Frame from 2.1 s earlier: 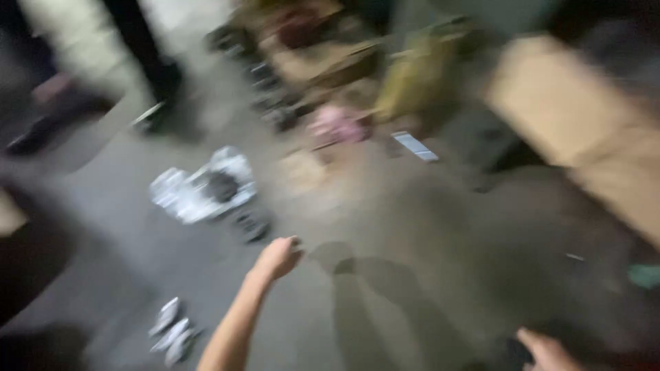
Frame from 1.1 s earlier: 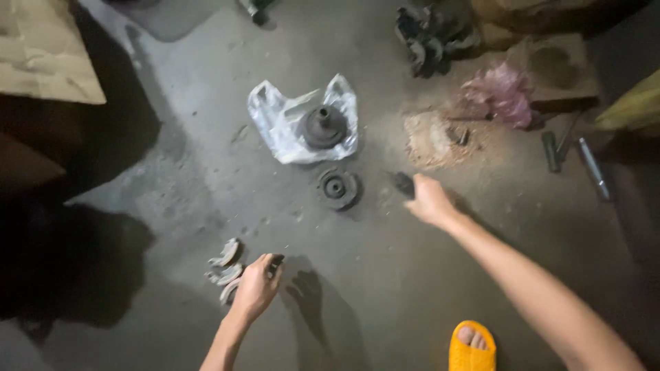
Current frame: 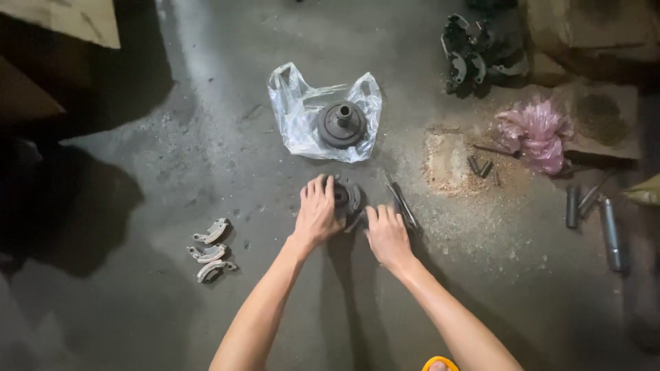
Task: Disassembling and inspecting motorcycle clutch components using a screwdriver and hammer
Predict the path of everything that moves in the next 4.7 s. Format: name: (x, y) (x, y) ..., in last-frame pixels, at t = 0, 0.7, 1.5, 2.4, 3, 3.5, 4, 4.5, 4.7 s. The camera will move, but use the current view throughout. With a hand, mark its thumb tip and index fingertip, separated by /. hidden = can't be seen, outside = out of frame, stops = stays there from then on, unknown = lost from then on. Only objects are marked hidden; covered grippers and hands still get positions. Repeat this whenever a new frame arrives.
round dark clutch assembly: (341, 199) (345, 212) (347, 214) (349, 223) (350, 227) (342, 211) (354, 212) (359, 222) (364, 228)
black-handled screwdriver: (384, 209) (394, 213) (360, 207) (364, 214) (373, 217) (389, 212) (366, 202) (372, 212) (377, 213)
left hand: (341, 222)/(328, 176) (348, 238)/(330, 199) (350, 241)/(333, 203) (345, 213)/(338, 206) (344, 215)/(340, 211) (356, 222)/(327, 193) (356, 236)/(334, 210) (357, 216)/(350, 205) (358, 216)/(356, 215)
right hand: (367, 233)/(369, 207) (378, 225)/(384, 190) (354, 206)/(354, 202) (371, 218)/(357, 209) (360, 212)/(373, 206) (382, 215)/(380, 210) (361, 203)/(360, 198) (370, 214)/(363, 206) (389, 222)/(371, 213)

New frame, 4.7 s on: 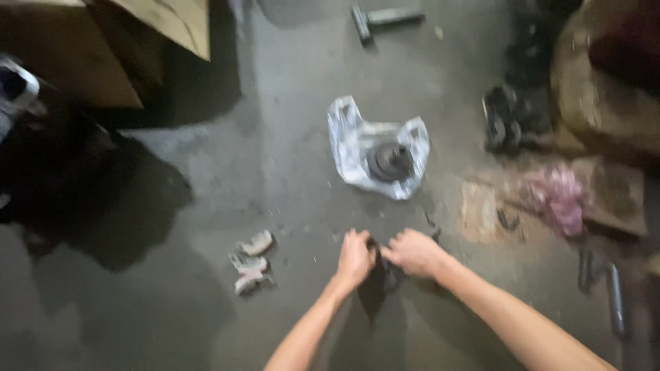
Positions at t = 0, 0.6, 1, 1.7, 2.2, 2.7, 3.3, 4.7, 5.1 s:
round dark clutch assembly: (379, 262) (374, 268) (365, 282) stops
black-handled screwdriver: (395, 249) (410, 254) (419, 257) hidden hidden hidden hidden (398, 265) (401, 271)
round metal clutch shoe carrier: hidden hidden hidden hidden hidden outside (208, 342) (235, 131) (224, 22)
left hand: (373, 249)/(370, 248) (366, 253)/(367, 248) (374, 274)/(382, 250) (335, 205)/(315, 201) outside outside (207, 358)/(166, 347) (233, 150)/(231, 141) (311, 262)/(308, 235)
right hand: (402, 258)/(385, 247) (383, 255)/(382, 253) (414, 261)/(417, 250) (413, 262)/(414, 262) (409, 260)/(407, 257) (406, 263)/(405, 263) (396, 254)/(393, 244) (401, 275)/(398, 262) (401, 279)/(401, 266)

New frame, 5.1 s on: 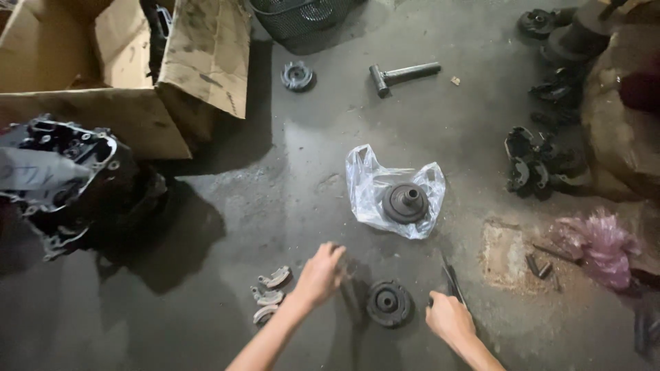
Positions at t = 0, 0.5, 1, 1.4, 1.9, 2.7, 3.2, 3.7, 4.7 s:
round dark clutch assembly: (388, 303) (393, 272) (401, 279) (400, 281) (394, 286) (397, 294) (409, 295) (383, 284) (399, 277)
black-handled screwdriver: (432, 302) (435, 292) (434, 295) (415, 280) (410, 284) hidden hidden (420, 309) (453, 335)
dark metal pliers: (455, 285) (455, 285) (455, 285) (455, 285) (455, 285) (455, 285) (455, 285) (455, 285) (541, 302)
left hand: (344, 274)/(344, 250) (382, 304)/(385, 254) (399, 310)/(389, 256) (392, 311)/(393, 259) (395, 278)/(390, 267) (399, 285)/(393, 276) (403, 281)/(406, 274) (369, 272)/(376, 263) (378, 300)/(375, 258)
right hand: (431, 310)/(432, 298) (432, 293)/(436, 290) (431, 291)/(432, 291) (410, 273)/(412, 275) (411, 282)/(411, 280) (413, 289)/(409, 281) (422, 302)/(425, 309) (428, 324)/(428, 317) (504, 279)/(508, 297)

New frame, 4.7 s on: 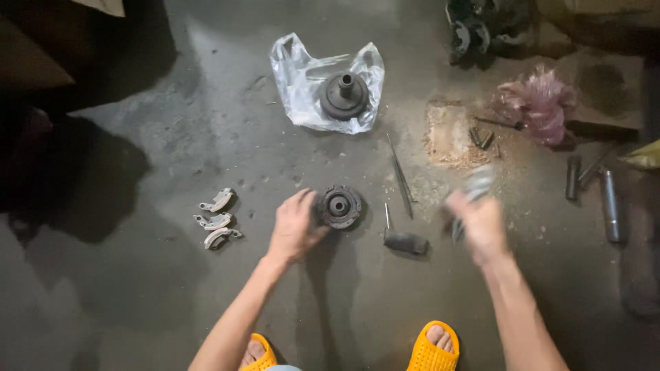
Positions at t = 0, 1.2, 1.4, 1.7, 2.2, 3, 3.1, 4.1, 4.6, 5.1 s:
round dark clutch assembly: (339, 206) (332, 208) (332, 207) (333, 210) (331, 218) (333, 211) (333, 211) (334, 213) (337, 221) (329, 213)
dark metal pliers: (469, 201) (351, 241) (351, 241) (352, 245) (353, 263) (366, 253) (363, 249) (357, 247) (359, 253) (371, 250)
left hand: (324, 232)/(314, 193) (332, 236)/(322, 192) (336, 216)/(329, 205) (340, 216)/(335, 218) (299, 197)/(294, 181) (333, 232)/(326, 193) (334, 236)/(325, 196) (339, 224)/(336, 224) (299, 194)/(291, 184) (315, 232)/(333, 191)
right hand: (437, 186)/(443, 202) (345, 247)/(349, 257) (345, 248)/(347, 254) (346, 254)/(348, 258) (352, 272)/(354, 287) (367, 264)/(374, 273) (362, 258)/(367, 269) (356, 258)/(355, 257) (361, 262)/(368, 272) (371, 258)/(369, 269)

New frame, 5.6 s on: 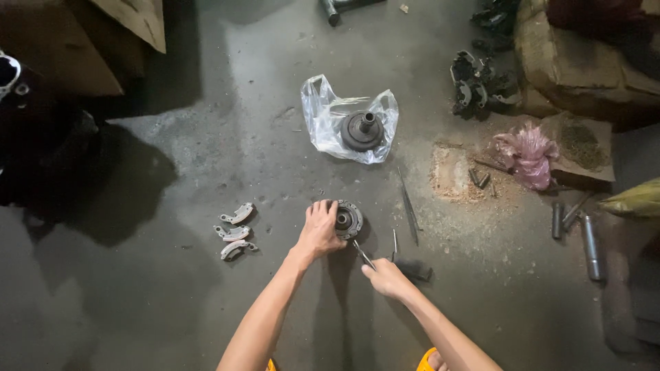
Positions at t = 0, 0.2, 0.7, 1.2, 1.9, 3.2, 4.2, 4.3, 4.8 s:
round dark clutch assembly: (342, 220) (344, 220) (345, 215) (339, 222) (376, 217) stops
dark metal pliers: (367, 260) (365, 256) (362, 248) (359, 257) (370, 255) (449, 191) stops
metal hammer: (342, 6) (342, 6) (342, 6) (342, 6) (342, 6) (342, 6) (408, 22) (416, 23) (518, 18)
left hand: (342, 245)/(335, 202) (343, 247)/(335, 204) (342, 223)/(335, 213) (343, 227)/(342, 223) (307, 190)/(303, 188) (285, 193)/(287, 161) (331, 175)/(330, 139) (326, 168)/(326, 135) (302, 144)/(307, 109)
right hand: (367, 268)/(368, 279) (360, 264)/(366, 270) (354, 259)/(363, 255) (356, 268)/(358, 268) (365, 269)/(365, 273) (471, 214)/(475, 209) (412, 42)/(413, 34) (419, 44)/(423, 36) (493, 68)/(504, 66)

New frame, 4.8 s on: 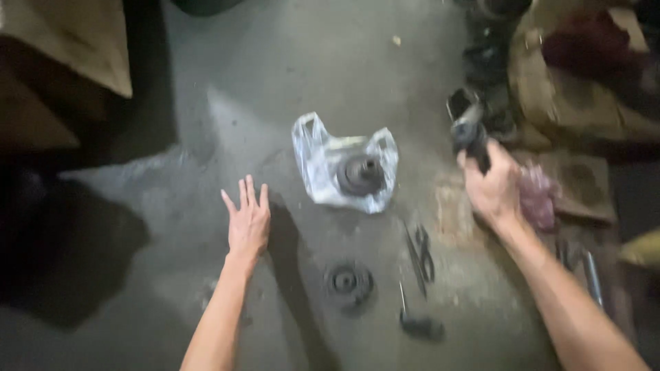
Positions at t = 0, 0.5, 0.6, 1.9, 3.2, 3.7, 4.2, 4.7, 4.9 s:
round dark clutch assembly: (348, 282) (340, 290) (339, 293) (335, 284) (329, 305) (332, 305) (329, 302) (324, 301) (324, 301)
metal hammer: (474, 142) (393, 309) (378, 316) (379, 330) (381, 339) (350, 317) (376, 311) stops
thin metal ring: hidden hidden hidden (356, 283) (302, 274) stops
flat dark clutch washer plate: hidden hidden hidden hidden hidden hidden hidden (318, 275) (305, 253)
left hand: (259, 224)/(261, 187) (352, 322)/(321, 271) (351, 319)/(322, 271) (351, 265)/(344, 262) (333, 328)/(304, 290) (346, 325)/(315, 280) (339, 327)/(312, 281) (315, 276)/(316, 272) (299, 252)/(298, 242)
right hand: (456, 156)/(466, 152) (389, 340)/(398, 302) (380, 350)/(386, 313) (383, 359)/(382, 329) (387, 364)/(382, 333) (356, 345)/(355, 310) (379, 338)/(381, 308) stops

